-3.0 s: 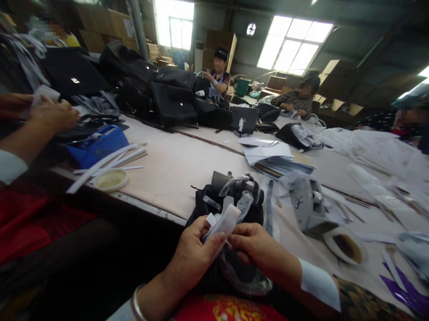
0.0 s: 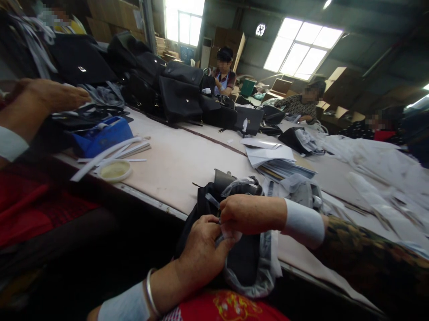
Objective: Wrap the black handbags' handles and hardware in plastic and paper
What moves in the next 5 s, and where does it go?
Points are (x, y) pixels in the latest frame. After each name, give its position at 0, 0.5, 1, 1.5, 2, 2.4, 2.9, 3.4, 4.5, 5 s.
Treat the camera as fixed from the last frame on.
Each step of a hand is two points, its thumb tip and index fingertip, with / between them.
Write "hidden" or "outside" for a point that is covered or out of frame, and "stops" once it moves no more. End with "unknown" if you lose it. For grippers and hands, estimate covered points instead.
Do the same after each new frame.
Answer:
left hand: (234, 238)/(234, 237) (232, 238)/(233, 237) (231, 236)/(232, 234) (233, 237)/(232, 237) (232, 237)/(231, 235) (229, 238)/(231, 235) (225, 238)/(229, 246) (226, 231)/(226, 240) unknown

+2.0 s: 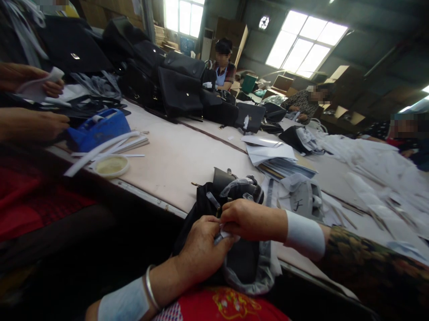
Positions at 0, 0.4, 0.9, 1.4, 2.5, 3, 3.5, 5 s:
black handbag with wrapped straps: (227, 232) (226, 232) (225, 232) (226, 230) hidden hidden (238, 231) (232, 232)
white paper strip: (224, 232) (222, 231) (221, 230) (219, 229) hidden hidden (228, 224) (230, 236)
left hand: (233, 238)/(232, 235) (230, 238)/(232, 235) (226, 238)/(230, 246) (227, 231)/(227, 240) unknown
right hand: (227, 229)/(228, 234) (226, 232)/(230, 236) (226, 238)/(225, 239) (233, 242)/(223, 237) (356, 213)/(351, 217) unknown

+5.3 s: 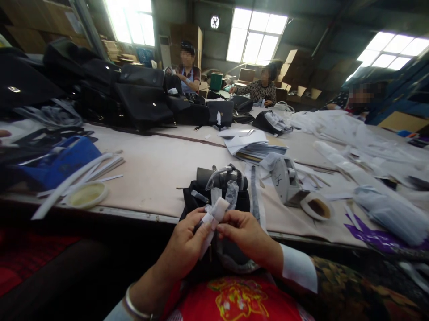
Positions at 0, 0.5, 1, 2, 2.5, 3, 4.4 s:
black handbag with wrapped straps: (221, 223) (221, 222) (227, 216) (228, 224) (231, 225) (225, 226) (231, 223)
white paper strip: (210, 220) (209, 217) (213, 214) (221, 210) stops
left hand: (212, 223)/(220, 223) (208, 218)/(214, 216) (222, 231)/(216, 218) (191, 227)/(181, 221) (203, 234)/(205, 233) (195, 231)/(193, 234) (212, 218)/(204, 231)
right hand: (214, 229)/(216, 231) (229, 218)/(219, 215) (216, 218)/(209, 209) (296, 221)/(301, 217) (287, 214)/(277, 229) (285, 226)/(285, 217) (255, 222)/(256, 228)

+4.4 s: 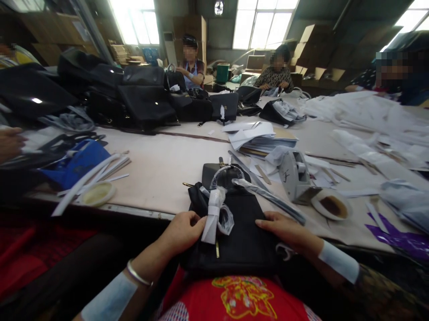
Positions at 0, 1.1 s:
black handbag with wrapped straps: (229, 223) (234, 230)
white paper strip: (214, 210) (207, 218)
left hand: (208, 218)/(202, 230) (214, 225)/(213, 218)
right hand: (255, 222)/(257, 228) (261, 217)/(257, 214)

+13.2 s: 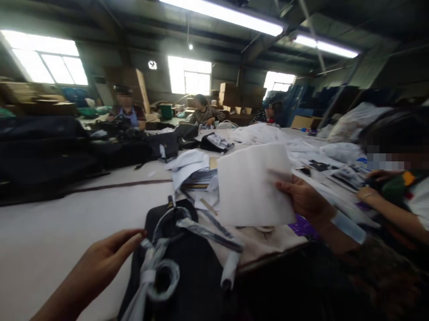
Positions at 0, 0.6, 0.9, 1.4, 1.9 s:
black handbag with wrapped straps: (178, 267) (161, 309) (163, 320) outside outside
white paper strip: (147, 276) (138, 292) (140, 306) (126, 306) (117, 305)
white foam sheet: (255, 186) (228, 242) (224, 259) (238, 310) outside
right hand: (274, 182)/(268, 175) (243, 246)/(244, 234) (235, 259)/(237, 247) (253, 292)/(250, 281) outside

